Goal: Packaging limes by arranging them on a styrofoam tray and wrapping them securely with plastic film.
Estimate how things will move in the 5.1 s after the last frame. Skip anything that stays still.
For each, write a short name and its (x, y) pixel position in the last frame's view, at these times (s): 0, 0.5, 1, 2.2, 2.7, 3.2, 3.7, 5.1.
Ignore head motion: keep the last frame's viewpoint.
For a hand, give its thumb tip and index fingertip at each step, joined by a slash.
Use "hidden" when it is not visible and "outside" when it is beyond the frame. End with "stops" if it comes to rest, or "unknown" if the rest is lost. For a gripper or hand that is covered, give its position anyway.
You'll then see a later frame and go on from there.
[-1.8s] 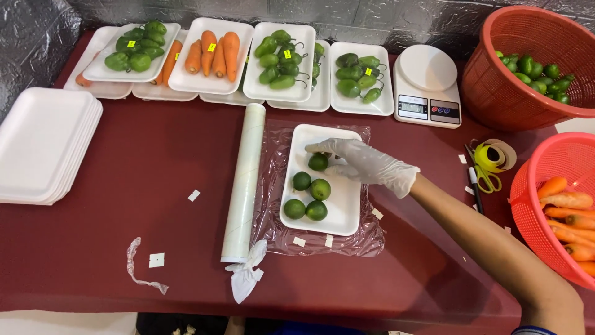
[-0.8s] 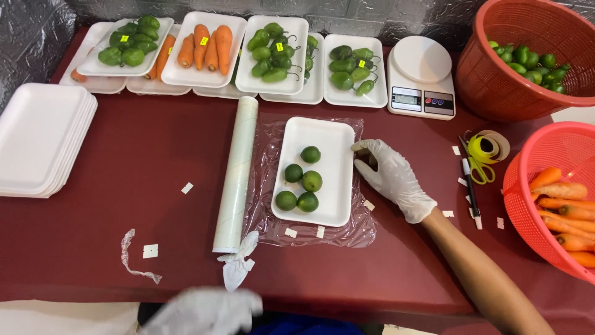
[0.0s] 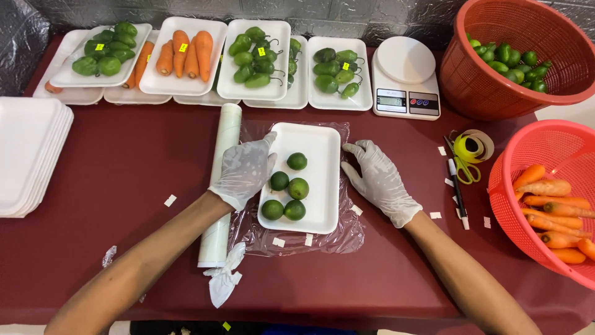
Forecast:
dark green lime: (297, 161) (297, 161) (297, 161) (297, 161) (294, 174) (295, 166) (294, 161) (293, 155)
small dark green lime: (279, 181) (279, 181) (279, 181) (279, 181) (282, 194) (288, 181) (290, 174) (291, 172)
light green lime: (298, 188) (298, 188) (298, 188) (298, 188) (303, 195) (308, 185) (311, 171) (309, 165)
green lime: (272, 209) (272, 209) (272, 209) (272, 209) (272, 209) (272, 209) (272, 209) (290, 188)
green lime: (295, 210) (295, 210) (295, 210) (295, 210) (295, 210) (295, 210) (295, 210) (309, 185)
left hand: (274, 156)/(272, 136) (272, 158)/(267, 138) (273, 163)/(270, 143) (291, 172)/(281, 146) (290, 205)/(305, 177) (294, 190)/(302, 162) (300, 183)/(303, 151) (288, 205)/(283, 182)
right hand: (345, 165)/(345, 148) (344, 165)/(346, 146) (343, 165)/(346, 146) (316, 206)/(309, 184) (312, 232)/(302, 197) (317, 198)/(306, 181) (321, 185)/(319, 163) (317, 201)/(317, 179)

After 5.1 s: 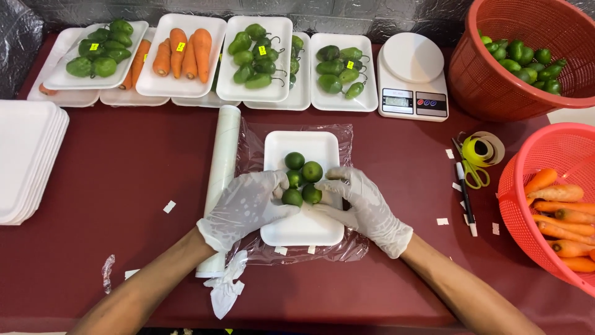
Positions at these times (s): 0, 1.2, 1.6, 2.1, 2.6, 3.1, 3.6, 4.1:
green lime: (292, 198) (292, 198) (292, 198) (285, 212) (295, 196) (295, 199) (298, 200) (288, 197)
left hand: (290, 213)/(285, 189) (294, 160)/(304, 147) (295, 168)/(302, 150) (289, 234)/(297, 152) (305, 196)/(310, 158) (307, 192)/(308, 150) (312, 182)/(318, 148) (296, 172)/(307, 145)
right hand: (320, 208)/(319, 185) (314, 208)/(316, 180) (312, 211)/(314, 180) (312, 209)/(315, 181) (313, 209)/(315, 179) (313, 209)/(315, 181) (314, 213)/(320, 170) (313, 213)/(319, 172)

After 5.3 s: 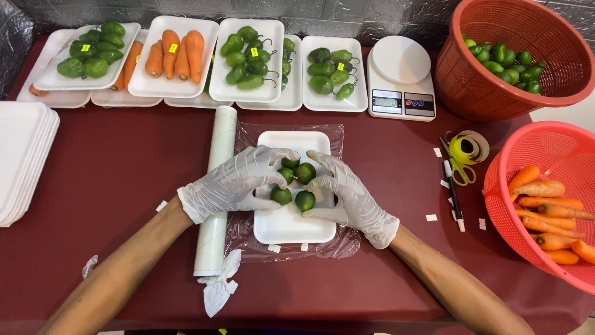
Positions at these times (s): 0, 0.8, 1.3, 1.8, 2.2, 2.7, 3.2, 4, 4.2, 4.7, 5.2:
roll of plastic film: (217, 189) (217, 189) (217, 189) (217, 189) (217, 189) (217, 189) (215, 189) (210, 189) (205, 186) (188, 184) (163, 183)
left hand: (282, 205)/(287, 186) (286, 214)/(282, 172) (273, 211)/(263, 181) (280, 204)/(271, 187) (279, 207)/(271, 188) (273, 201)/(264, 182) (226, 167)/(199, 153) (223, 176)/(203, 161) (215, 174)/(198, 160) (199, 158)/(204, 160) (175, 159)/(181, 167)
right hand: (305, 215)/(308, 187) (307, 214)/(306, 181) (304, 215)/(301, 186) (305, 208)/(304, 181) (304, 209)/(305, 178) (304, 213)/(307, 175) (316, 196)/(310, 160) (267, 198)/(276, 182) (265, 200)/(273, 183) (267, 196)/(270, 178) (267, 192)/(267, 183)

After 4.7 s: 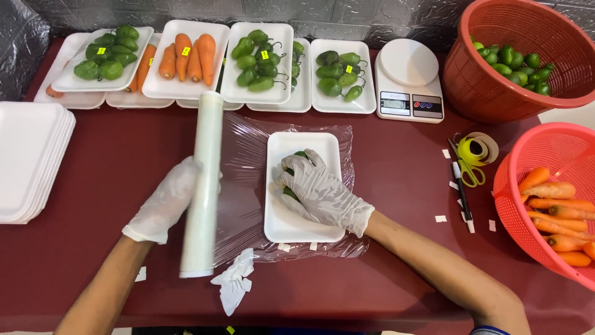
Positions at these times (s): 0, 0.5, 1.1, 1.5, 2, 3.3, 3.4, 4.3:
roll of plastic film: (204, 183) (180, 182) (231, 161) (295, 165) (305, 168) (353, 183) (360, 182) (379, 188)
left hand: (215, 158)/(219, 160) (192, 159)/(197, 167) (240, 129)/(238, 98) (315, 132)/(286, 103) (326, 132)/(293, 104) (267, 182)/(265, 151) stops
right hand: (280, 196)/(282, 178) (280, 192)/(280, 184) (286, 189)/(281, 185) (285, 189)/(283, 170) (325, 160)/(317, 148) (339, 166)/(342, 171) (339, 167)/(346, 170) (361, 175)/(361, 147)

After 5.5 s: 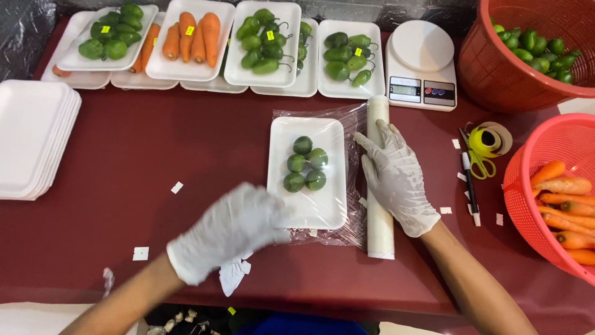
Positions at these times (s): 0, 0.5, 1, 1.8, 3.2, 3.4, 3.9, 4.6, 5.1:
left hand: (290, 230)/(281, 214) (282, 234)/(280, 239) (294, 260)/(290, 240) (323, 200)/(327, 169) (268, 111)/(287, 115) (269, 110)/(287, 109) (320, 102)/(338, 104) (341, 100)/(342, 110) (360, 89)/(354, 112)

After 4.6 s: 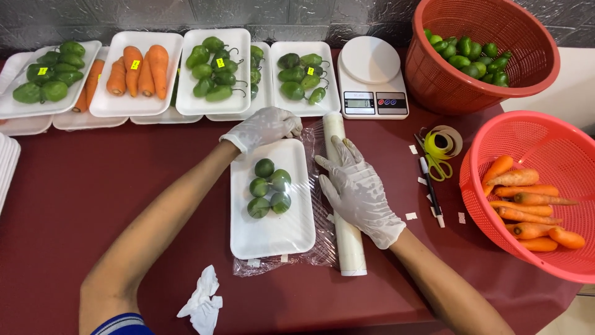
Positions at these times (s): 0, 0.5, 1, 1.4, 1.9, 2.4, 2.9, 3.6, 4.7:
left hand: (297, 121)/(300, 130) (312, 109)/(312, 131) (313, 121)/(315, 128) (312, 151)/(315, 133) (308, 150)/(313, 133) (312, 142)/(315, 128) (319, 166)/(305, 166) (327, 234)/(326, 228) (285, 203)/(291, 182)
right hand: (321, 178)/(315, 157) (322, 178)/(315, 158) (326, 181)/(321, 144) (330, 183)/(350, 136) (337, 181)/(346, 138) (333, 180)/(343, 139) (332, 185)/(343, 140) (334, 185)/(345, 147) (333, 183)/(345, 141)

